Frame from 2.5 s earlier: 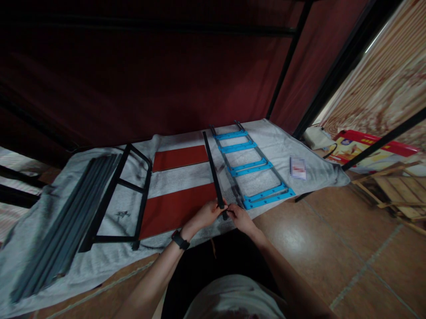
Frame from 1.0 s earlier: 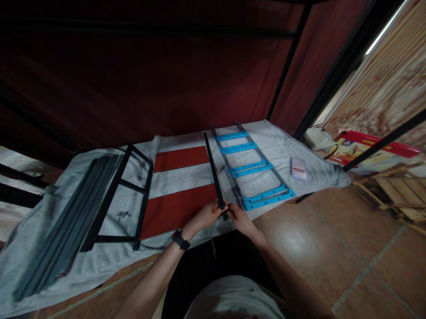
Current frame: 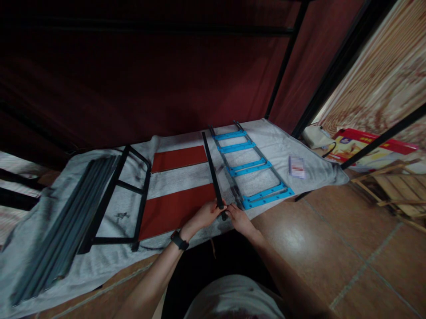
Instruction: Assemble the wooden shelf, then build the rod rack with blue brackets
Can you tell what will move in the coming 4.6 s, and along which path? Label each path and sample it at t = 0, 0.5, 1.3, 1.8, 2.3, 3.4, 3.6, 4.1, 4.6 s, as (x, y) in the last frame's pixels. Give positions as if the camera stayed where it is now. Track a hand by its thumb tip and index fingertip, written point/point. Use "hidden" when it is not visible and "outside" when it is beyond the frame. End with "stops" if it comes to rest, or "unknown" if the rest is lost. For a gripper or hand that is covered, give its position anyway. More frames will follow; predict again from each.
left hand: (226, 207)/(227, 208) (226, 207)/(227, 209) (226, 207)/(228, 209) (226, 207)/(227, 208) (228, 208)/(227, 208) (228, 208)/(228, 209) (228, 207)/(228, 208) (225, 208)/(227, 208) (181, 229)/(185, 223)

